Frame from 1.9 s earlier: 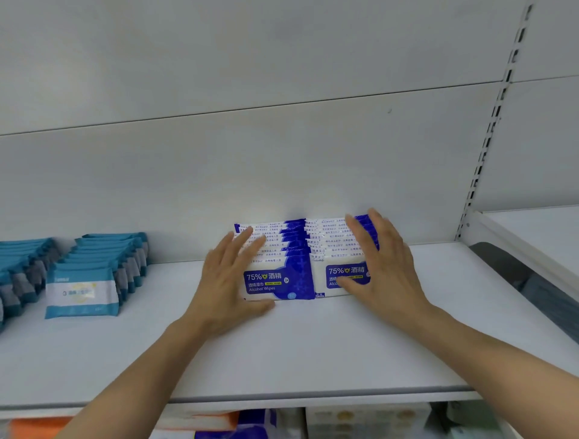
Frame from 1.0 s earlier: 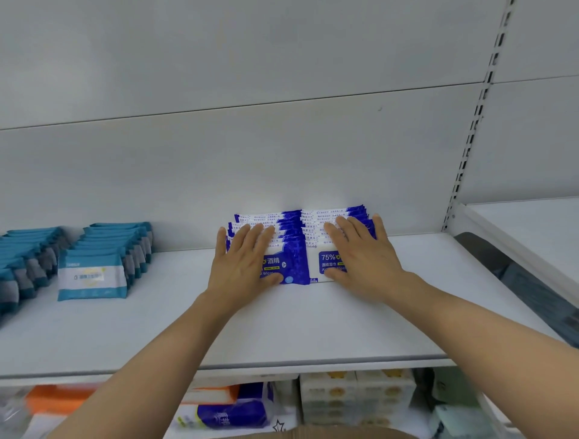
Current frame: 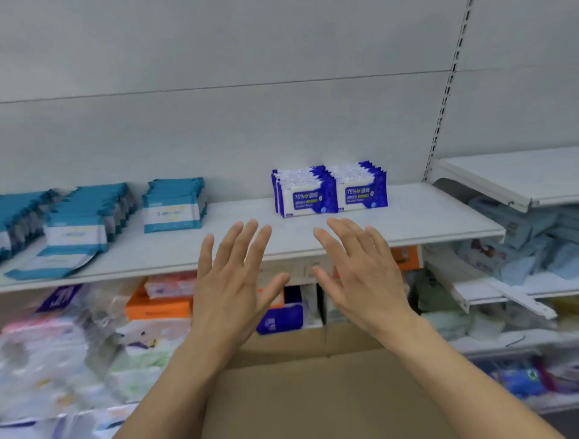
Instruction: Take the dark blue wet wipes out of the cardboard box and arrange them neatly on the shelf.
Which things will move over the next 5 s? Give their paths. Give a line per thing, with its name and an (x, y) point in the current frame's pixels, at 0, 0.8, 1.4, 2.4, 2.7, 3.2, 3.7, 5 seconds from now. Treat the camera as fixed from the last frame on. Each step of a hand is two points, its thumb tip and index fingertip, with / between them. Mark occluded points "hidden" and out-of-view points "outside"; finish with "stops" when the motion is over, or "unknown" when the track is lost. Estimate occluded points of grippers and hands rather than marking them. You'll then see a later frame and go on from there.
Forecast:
row of teal wet wipe packs: (16, 222) (16, 222) (16, 222) (14, 233) (11, 229) (25, 233) (25, 234) (31, 236)
left hand: (281, 272)/(262, 229) outside outside outside outside outside outside outside
right hand: (318, 266)/(322, 232) outside/(25, 427) outside outside outside outside/(22, 207) outside/(26, 207) (48, 202)/(45, 203)

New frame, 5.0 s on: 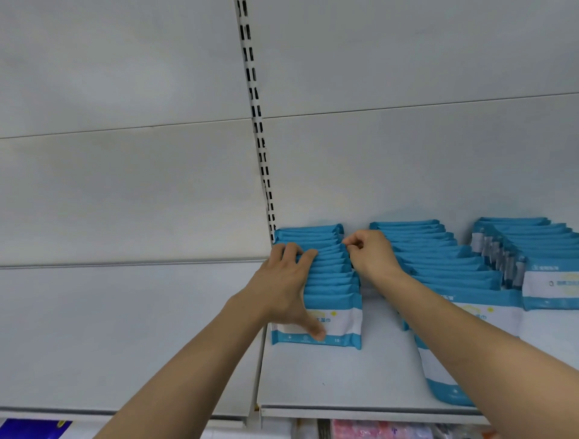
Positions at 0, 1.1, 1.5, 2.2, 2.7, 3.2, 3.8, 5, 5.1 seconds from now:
row of teal wet wipe packs: (443, 272) (443, 272) (443, 272) (443, 272) (432, 287) (425, 274) (422, 278) (397, 279) (397, 279)
left hand: (325, 331)/(316, 245) (303, 324)/(289, 241) (318, 313)/(311, 246) (422, 337)/(417, 291) (462, 352)/(435, 285) (431, 335)/(428, 288) (457, 321)/(439, 252) (427, 325)/(427, 258) (427, 324)/(428, 257)
right hand: (352, 243)/(343, 243) (324, 312)/(322, 251) (330, 318)/(327, 251) (492, 387)/(496, 360) (470, 343)/(477, 319) (463, 326)/(477, 268) (490, 230)/(440, 249) (441, 222)/(403, 246) (438, 221)/(399, 246)

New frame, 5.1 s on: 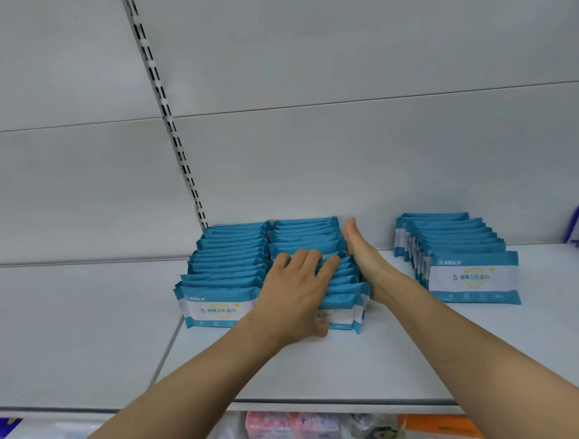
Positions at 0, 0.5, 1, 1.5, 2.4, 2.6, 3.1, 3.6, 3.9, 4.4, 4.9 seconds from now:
row of teal wet wipe packs: (316, 274) (310, 274) (308, 274) (306, 273) (299, 276) stops
left hand: (329, 318)/(334, 252) (327, 314)/(318, 238) (321, 314)/(316, 242) (308, 320)/(303, 247) (242, 321)/(227, 259) (244, 317)/(230, 256) (241, 313)/(226, 254) (241, 317)/(228, 262) (291, 304)/(284, 261) (477, 325)/(436, 283) (473, 270)/(455, 225)
right hand: (348, 218)/(318, 242) (350, 224)/(318, 247) (350, 214)/(324, 236) (309, 305)/(313, 261) (294, 322)/(308, 264) (290, 317)/(305, 260) (290, 309)/(343, 249) (296, 312)/(348, 250) (337, 290)/(360, 253) (478, 320)/(510, 309) (479, 283)/(496, 269)

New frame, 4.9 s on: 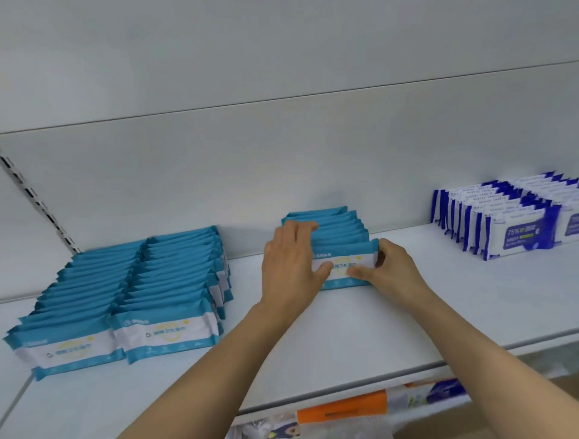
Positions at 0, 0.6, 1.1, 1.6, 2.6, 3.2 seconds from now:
short row of teal wet wipe packs: (332, 248) (323, 245) (272, 255) (262, 257) stops
left hand: (334, 261)/(316, 221) (336, 267)/(331, 222) (279, 276)/(274, 225) (265, 278)/(265, 231) (257, 283)/(253, 223) (223, 274)/(209, 236)
right hand: (347, 271)/(362, 256) (355, 207)/(334, 223) (298, 216)/(276, 232) (292, 210)/(269, 224) (263, 266)/(264, 232) (271, 286)/(263, 245)

